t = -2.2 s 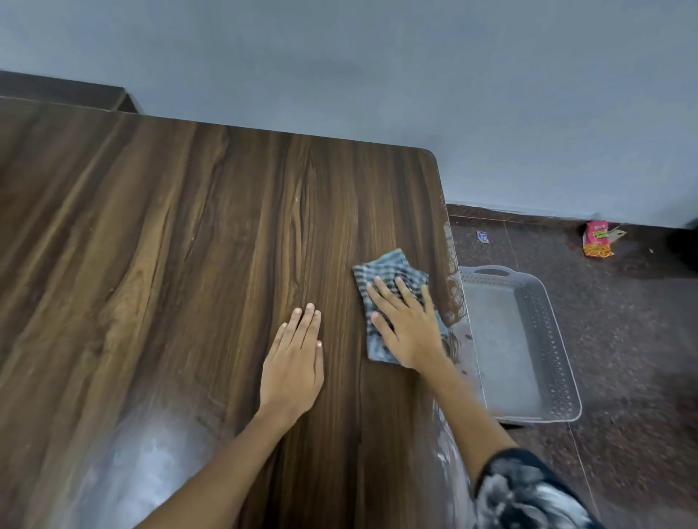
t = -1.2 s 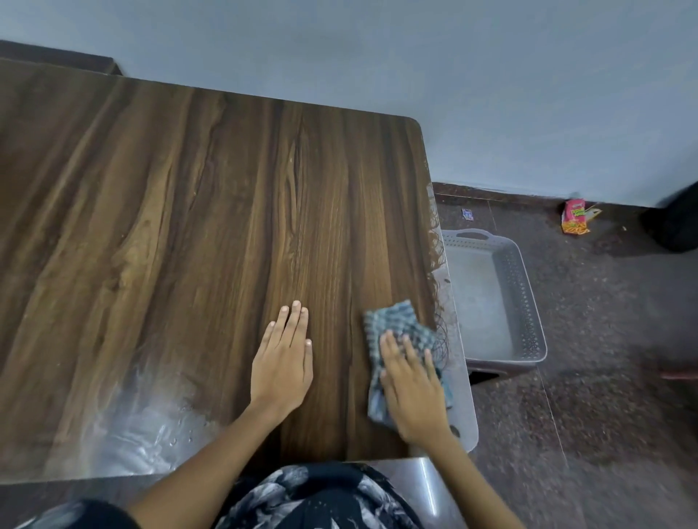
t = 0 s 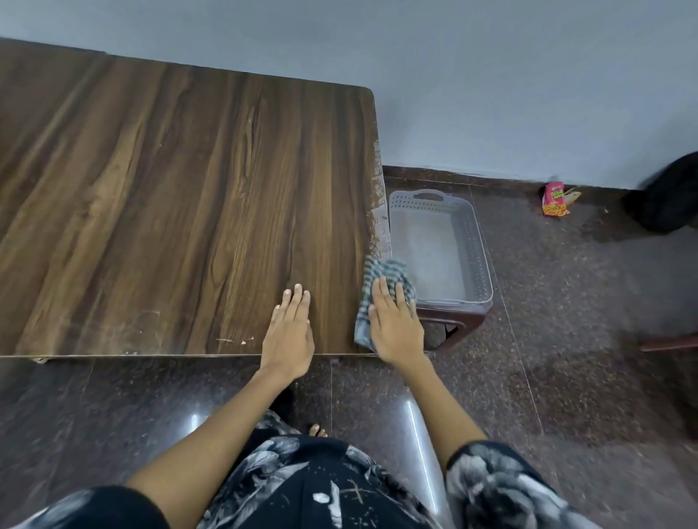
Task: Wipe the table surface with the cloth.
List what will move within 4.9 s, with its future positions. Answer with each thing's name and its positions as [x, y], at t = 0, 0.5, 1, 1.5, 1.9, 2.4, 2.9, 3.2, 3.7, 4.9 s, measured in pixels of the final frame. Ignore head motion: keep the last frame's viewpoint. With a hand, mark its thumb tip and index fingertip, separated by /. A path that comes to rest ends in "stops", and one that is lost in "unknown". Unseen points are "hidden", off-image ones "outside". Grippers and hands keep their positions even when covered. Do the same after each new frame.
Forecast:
blue checkered cloth: [384, 299] [381, 292] [366, 244] [372, 184] [367, 127] [356, 97] [366, 141] [343, 143] [361, 178] [234, 295]
left hand: [305, 314]/[302, 284] [330, 263]/[325, 239] [321, 215]/[319, 193] [325, 173]/[318, 154] [333, 143]/[325, 126] [331, 145]/[322, 130] [325, 129]/[301, 114] [300, 169]/[288, 154] [284, 224]/[279, 210] [160, 308]/[172, 286]
right hand: [373, 302]/[378, 278] [360, 301]/[363, 281] [344, 258]/[345, 238] [358, 188]/[365, 179] [356, 127]/[364, 114] [341, 91]/[348, 79] [355, 148]/[355, 138] [321, 152]/[322, 135] [342, 181]/[348, 168] [197, 324]/[201, 298]

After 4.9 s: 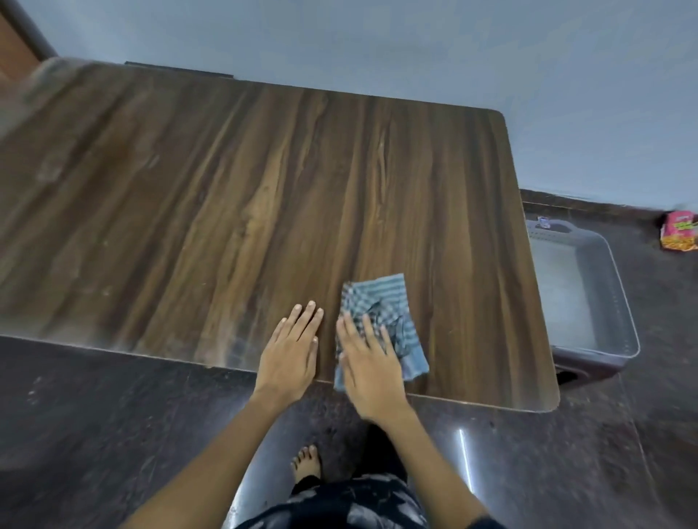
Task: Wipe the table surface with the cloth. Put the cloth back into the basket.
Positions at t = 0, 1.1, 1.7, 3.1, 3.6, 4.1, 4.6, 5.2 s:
blue checkered cloth: [380, 327] [232, 302] [61, 311] [168, 214] [127, 183] [61, 51] outside outside
left hand: [315, 334]/[318, 310] [126, 266]/[131, 248] [30, 202]/[31, 191] [162, 201]/[157, 219] [125, 150]/[121, 170] outside/[72, 26] outside outside
right hand: [347, 354]/[344, 325] [214, 326]/[210, 287] [41, 328]/[25, 308] [156, 212]/[172, 188] [129, 158]/[154, 167] [83, 43]/[104, 49] outside outside

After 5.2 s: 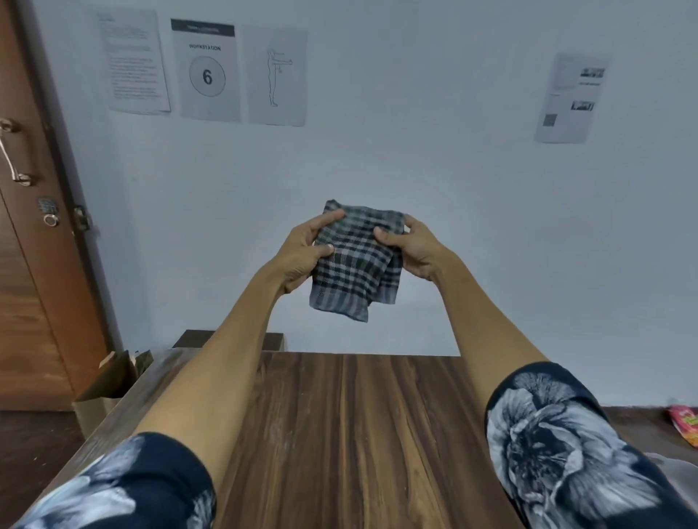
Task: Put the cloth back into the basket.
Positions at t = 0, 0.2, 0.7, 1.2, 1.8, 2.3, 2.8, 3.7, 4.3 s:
blue checkered cloth: [356, 257] [356, 247] [367, 257] [412, 294] [639, 390] outside outside outside outside
left hand: [333, 250]/[347, 215] [335, 241]/[345, 203] [348, 239]/[348, 207] [391, 276]/[395, 244] [619, 370]/[616, 330] outside outside outside outside/[659, 497]
right hand: [372, 232]/[376, 221] [373, 218]/[371, 219] [386, 220]/[387, 216] [444, 255]/[435, 256] [694, 352]/[669, 354] outside outside outside [691, 515]/[689, 493]

